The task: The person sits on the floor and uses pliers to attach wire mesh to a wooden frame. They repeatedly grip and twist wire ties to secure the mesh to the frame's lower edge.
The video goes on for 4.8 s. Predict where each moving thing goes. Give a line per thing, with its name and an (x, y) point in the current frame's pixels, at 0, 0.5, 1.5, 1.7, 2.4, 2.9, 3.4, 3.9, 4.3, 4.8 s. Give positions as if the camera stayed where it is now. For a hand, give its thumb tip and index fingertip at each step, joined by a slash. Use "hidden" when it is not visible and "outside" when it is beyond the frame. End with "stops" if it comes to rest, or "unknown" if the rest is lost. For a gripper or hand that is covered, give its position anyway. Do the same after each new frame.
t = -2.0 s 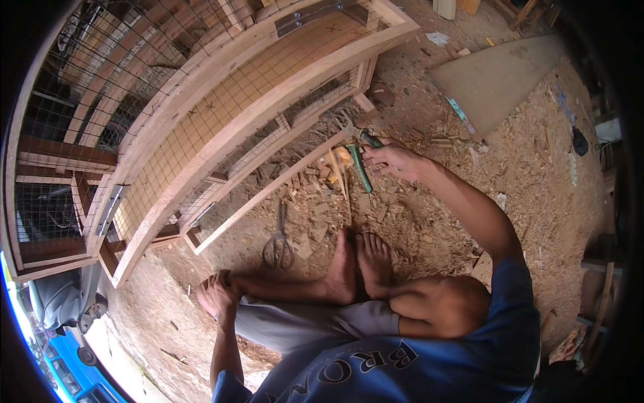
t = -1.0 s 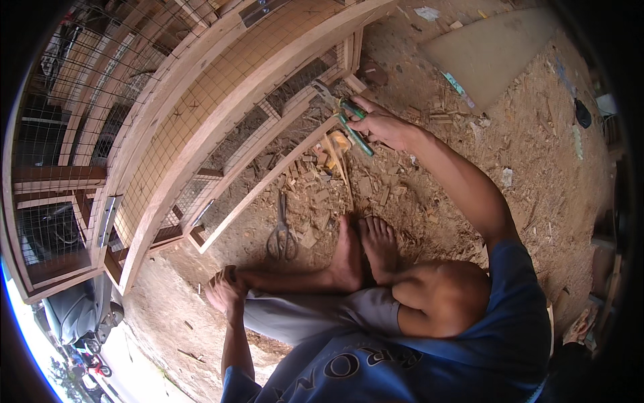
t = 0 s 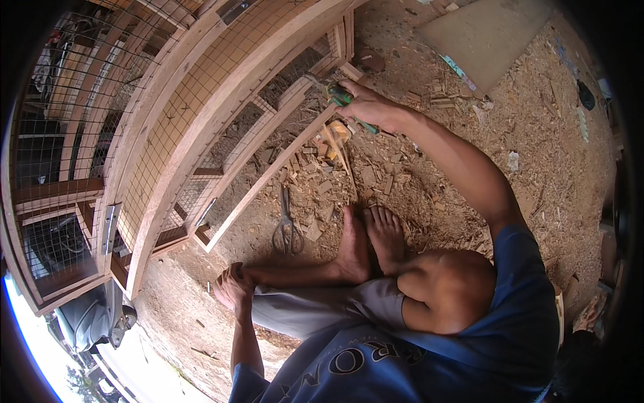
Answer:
green-handled pliers: (338, 98) (340, 123) (329, 117) (329, 112) (331, 117) (321, 126) (320, 117) (326, 135) (312, 129) (311, 127)
right hand: (337, 111)/(338, 85) (339, 131)/(335, 119) (327, 128)/(331, 105) (329, 126)/(330, 104) (328, 129)/(327, 114) (319, 140)/(319, 126) (318, 137)/(318, 121) (326, 148)/(326, 144) (313, 143)/(311, 139) (313, 141)/(310, 136)

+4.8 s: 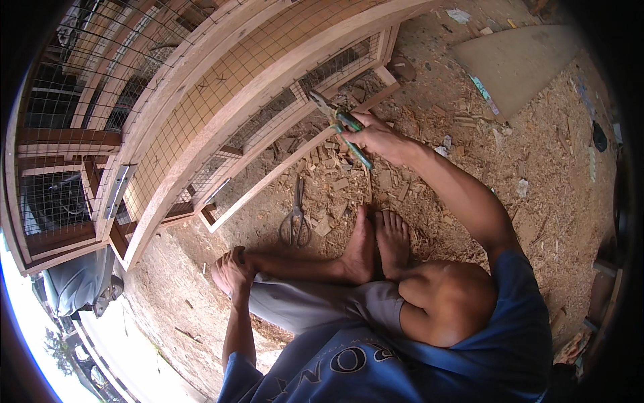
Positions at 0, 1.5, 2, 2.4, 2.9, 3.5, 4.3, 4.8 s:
green-handled pliers: (340, 122) (338, 128) (340, 124) (342, 124) (346, 131) (353, 122) (351, 118) (357, 122)
right hand: (340, 136)/(336, 131) (344, 135)/(334, 132) (347, 127)/(337, 127) (348, 125)/(336, 130) (353, 135)/(338, 134) (364, 126)/(351, 125) (358, 118)/(343, 123) (364, 120)/(348, 124)

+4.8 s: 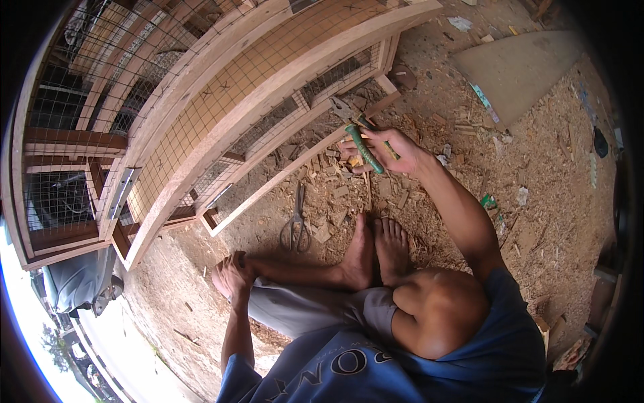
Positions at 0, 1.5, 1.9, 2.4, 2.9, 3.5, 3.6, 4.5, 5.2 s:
green-handled pliers: (357, 130) (359, 118) (361, 117) (367, 124) (374, 115) (373, 112) (372, 111) (374, 113) (385, 108)
right hand: (365, 129)/(348, 132) (366, 119)/(356, 123) (368, 119)/(356, 123) (377, 123)/(359, 127) (382, 118)/(374, 123) (380, 113)/(371, 118) (378, 111)/(369, 117) (382, 115)/(363, 118) (392, 106)/(378, 110)

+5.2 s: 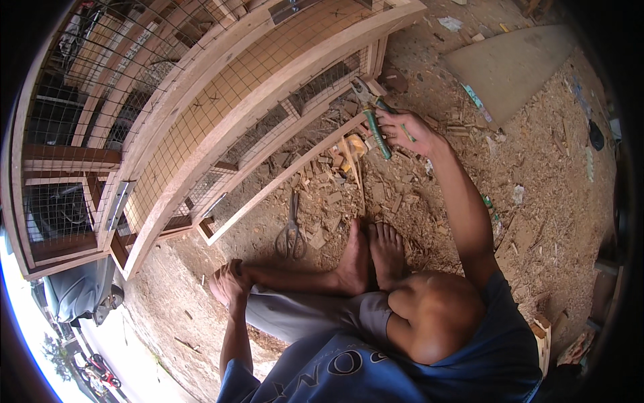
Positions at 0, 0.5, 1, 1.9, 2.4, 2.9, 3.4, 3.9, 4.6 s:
green-handled pliers: (375, 113) (372, 111) (373, 110) (385, 121) (382, 112) (382, 109) (382, 108) (389, 113) (386, 97)
right hand: (382, 110)/(369, 115) (380, 108)/(367, 115) (383, 106)/(366, 113) (391, 122)/(380, 125) (390, 111)/(377, 113) (386, 110)/(375, 113) (386, 109)/(376, 113) (389, 117)/(383, 116) (385, 98)/(392, 95)

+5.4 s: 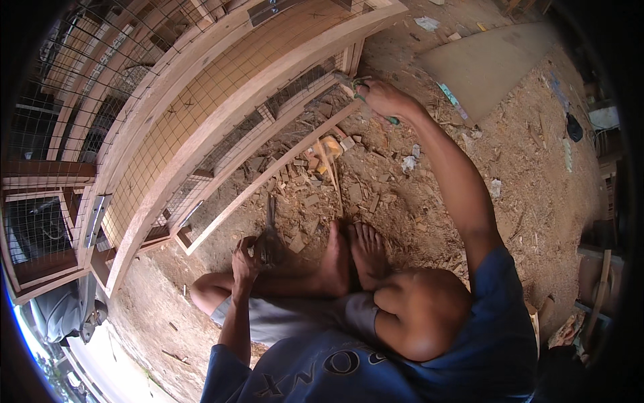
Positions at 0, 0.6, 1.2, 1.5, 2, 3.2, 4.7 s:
green-handled pliers: (358, 91) (376, 108) (365, 101) (365, 97) (369, 100) (376, 113) (346, 115)
left hand: (257, 245)/(255, 239) (277, 239)/(273, 232) (277, 241)/(274, 236) (276, 237)/(273, 233) (278, 234)/(274, 230) (278, 232)/(276, 227) (277, 235)/(274, 232)
right hand: (361, 87)/(368, 100) (374, 108)/(382, 103) (365, 90)/(367, 108) (361, 88)/(366, 104) (367, 105)/(378, 98) (370, 98)/(369, 112) (340, 119)/(348, 114)

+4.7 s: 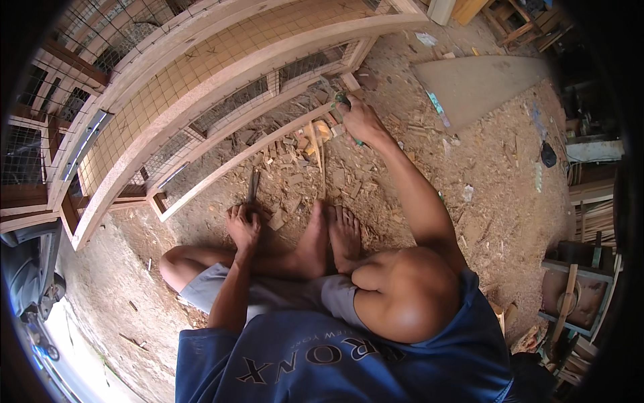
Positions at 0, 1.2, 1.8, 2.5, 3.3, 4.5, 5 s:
green-handled pliers: (343, 103) (342, 92) (350, 90) (353, 93) (335, 94) (330, 105) (323, 100)
right hand: (338, 104)/(344, 103) (341, 96)/(345, 101) (350, 92)/(354, 93) (352, 99)/(355, 102) (339, 101)/(340, 102) (328, 113)/(329, 112) (331, 111)/(332, 118)

